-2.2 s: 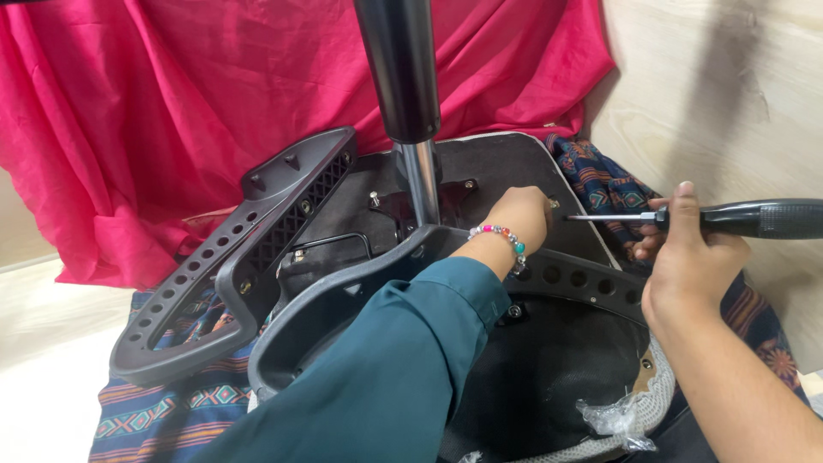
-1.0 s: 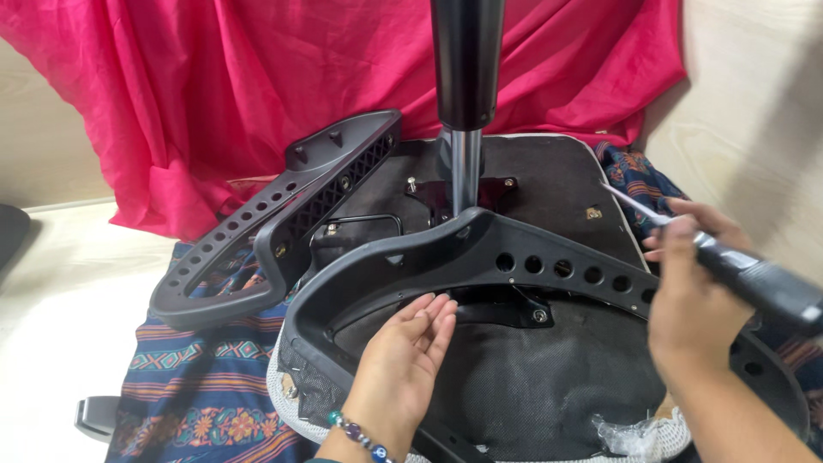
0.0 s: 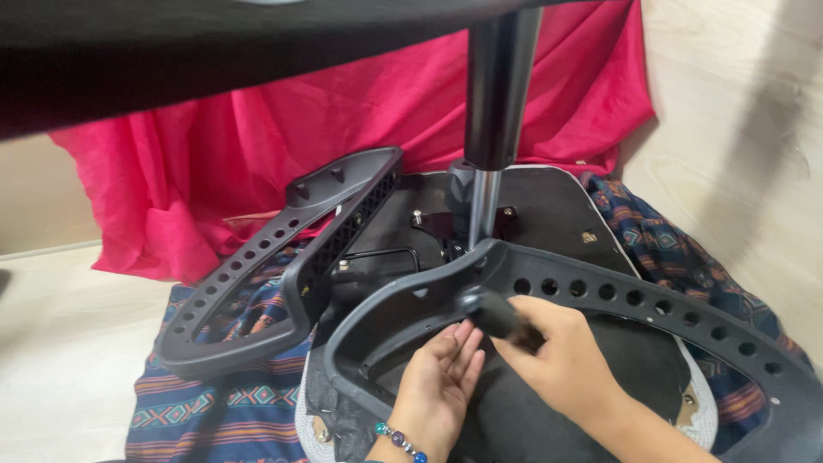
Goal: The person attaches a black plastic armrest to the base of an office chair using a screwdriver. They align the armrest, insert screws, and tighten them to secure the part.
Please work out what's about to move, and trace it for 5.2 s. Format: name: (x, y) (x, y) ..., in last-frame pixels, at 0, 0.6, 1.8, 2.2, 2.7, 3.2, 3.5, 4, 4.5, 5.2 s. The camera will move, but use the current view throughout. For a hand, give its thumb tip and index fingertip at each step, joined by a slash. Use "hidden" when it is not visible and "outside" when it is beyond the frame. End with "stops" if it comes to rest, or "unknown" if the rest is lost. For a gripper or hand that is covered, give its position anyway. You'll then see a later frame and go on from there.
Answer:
black-handled screwdriver: (514, 329) (505, 364) (528, 375) stops
black plastic armrest with holes: (521, 277) (525, 284) stops
small metal screw: hidden hidden hidden (431, 339) (432, 337) (442, 324) (448, 316) (458, 303) (431, 316) (429, 317)
left hand: (449, 339)/(459, 326) (445, 338)/(458, 331) (437, 338)/(444, 339) (435, 342)/(447, 338) (434, 341)/(447, 333) (417, 325)/(440, 329) (412, 314)/(444, 328) (385, 297)/(444, 311) (376, 303)/(449, 318) (372, 305)/(445, 318)
right hand: (501, 341)/(499, 320) (497, 377)/(508, 354) (436, 342)/(436, 332) (439, 347)/(440, 342) (440, 347)/(441, 339) (442, 337)/(444, 330) (452, 337)/(453, 331) (462, 306)/(461, 304) (436, 314)/(438, 314) (435, 313)/(440, 312)

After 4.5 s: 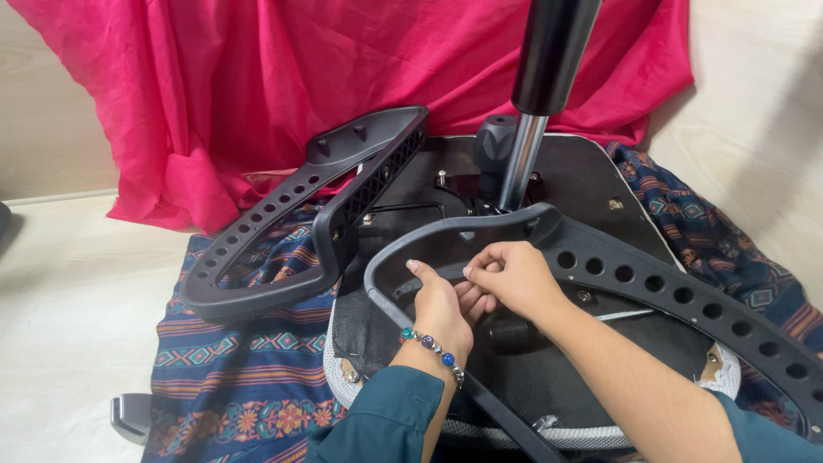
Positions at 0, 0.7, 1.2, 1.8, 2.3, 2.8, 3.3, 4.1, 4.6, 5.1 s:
left hand: (409, 261)/(478, 280) (405, 263)/(474, 280) (405, 263)/(474, 280) (453, 265)/(472, 270) stops
right hand: (470, 272)/(470, 273) (468, 272)/(471, 273) (469, 273)/(473, 272) (469, 270)/(471, 271) (469, 274)/(476, 277) (470, 275)/(477, 275) (470, 274)/(476, 275) (471, 278)/(473, 275) (474, 277)/(476, 277) (601, 346)/(555, 307)

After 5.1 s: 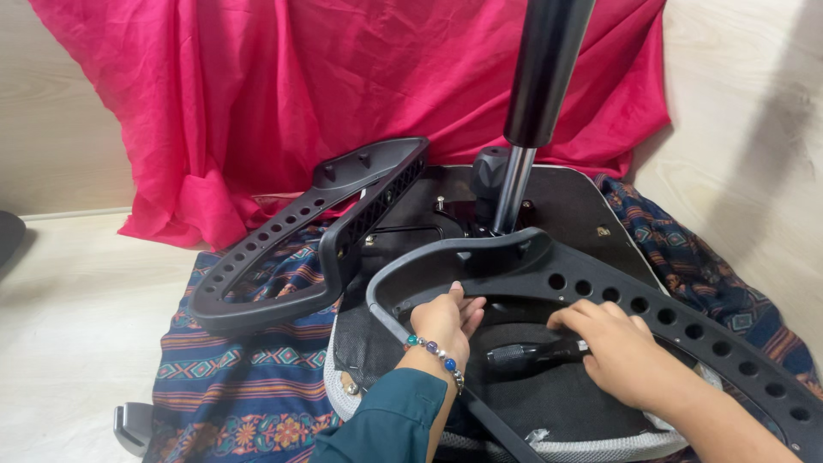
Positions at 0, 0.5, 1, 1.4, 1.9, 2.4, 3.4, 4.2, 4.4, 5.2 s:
black-handled screwdriver: (563, 350) (567, 352) (608, 252) (572, 286) (576, 312) (597, 258) (522, 237) (484, 226) (476, 223) (548, 235)
right hand: (591, 361)/(548, 323) (582, 352)/(558, 329) (604, 281)/(603, 250) (545, 321)/(559, 277) (541, 355)/(555, 306) (516, 276)/(512, 275) (477, 272)/(476, 272) (453, 272)/(463, 273) (451, 271)/(462, 274) (483, 260)/(480, 264)

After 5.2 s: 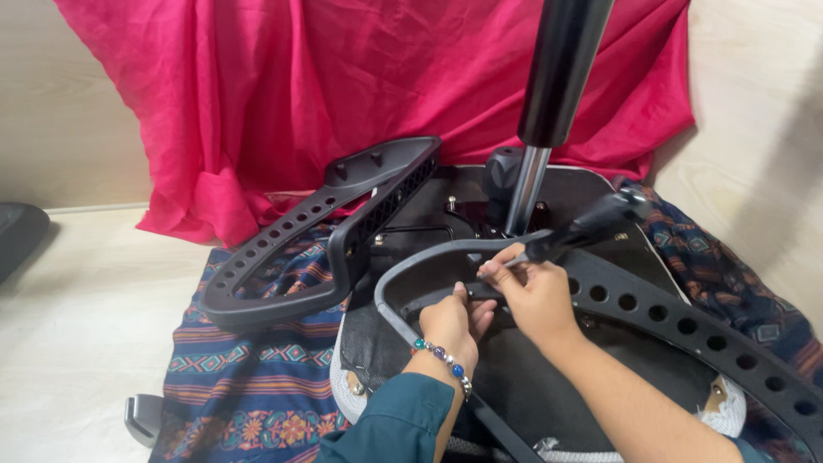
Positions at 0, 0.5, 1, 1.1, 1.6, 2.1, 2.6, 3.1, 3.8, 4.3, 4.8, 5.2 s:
black-handled screwdriver: (559, 240) (596, 261) (549, 321) (553, 335) (553, 260) (525, 268) (548, 347) (572, 339) (572, 339) (572, 339) (572, 339) (543, 340)
right hand: (491, 264)/(488, 268) (538, 313)/(534, 319) (591, 349)/(592, 342) (585, 359)/(593, 352) (565, 306)/(551, 292) (538, 311)/(533, 281) (558, 344)/(575, 349) (482, 324)/(482, 296) (477, 324)/(480, 301) (480, 322)/(479, 292) (501, 357)/(497, 313) (533, 363)/(522, 323)

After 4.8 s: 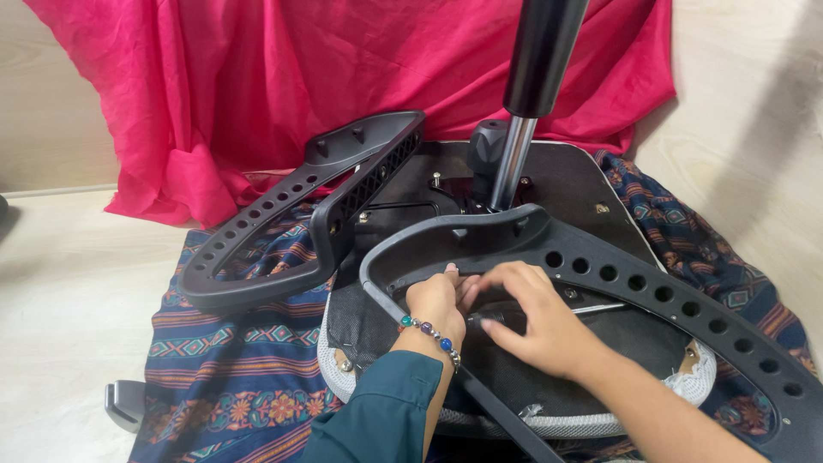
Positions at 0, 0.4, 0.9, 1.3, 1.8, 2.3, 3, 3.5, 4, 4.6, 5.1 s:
black-handled screwdriver: (514, 318) (529, 312) (552, 203) (501, 201) (483, 199) (484, 198) (477, 198) (470, 193) (458, 197) (463, 187) (456, 202)
black plastic armrest with holes: (550, 251) (551, 250) (550, 250) (517, 254) (504, 255) (503, 256) (500, 256) (498, 261) (551, 255) (569, 247) (507, 266)
right hand: (488, 329)/(484, 287) (520, 334)/(509, 296) (546, 203)/(565, 176) (489, 204)/(506, 182) (472, 199)/(488, 178) (472, 199)/(490, 179) (466, 198)/(488, 179) (446, 200)/(481, 172) (456, 207)/(443, 177) (438, 194)/(448, 183) (458, 223)/(446, 201)

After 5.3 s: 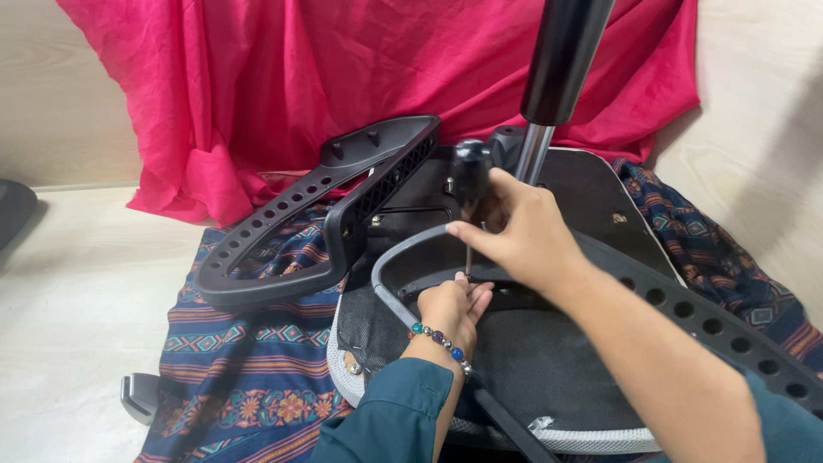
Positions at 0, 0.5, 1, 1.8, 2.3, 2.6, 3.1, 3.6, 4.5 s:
black-handled screwdriver: (469, 206) (467, 201) (463, 201) (453, 200) (466, 212) (483, 206) (437, 216) (467, 192) (467, 190)
black plastic armrest with holes: (592, 260) (546, 273) (529, 275) (553, 272) (592, 253) (576, 256) (589, 252) (595, 250) (597, 249)
right hand: (460, 231)/(476, 210) (457, 233)/(450, 222) (454, 235)/(455, 211) (452, 224)/(434, 223) (459, 241)/(455, 221) (455, 228)/(470, 218) (450, 234)/(441, 213) (459, 224)/(446, 207) (457, 222)/(447, 205)

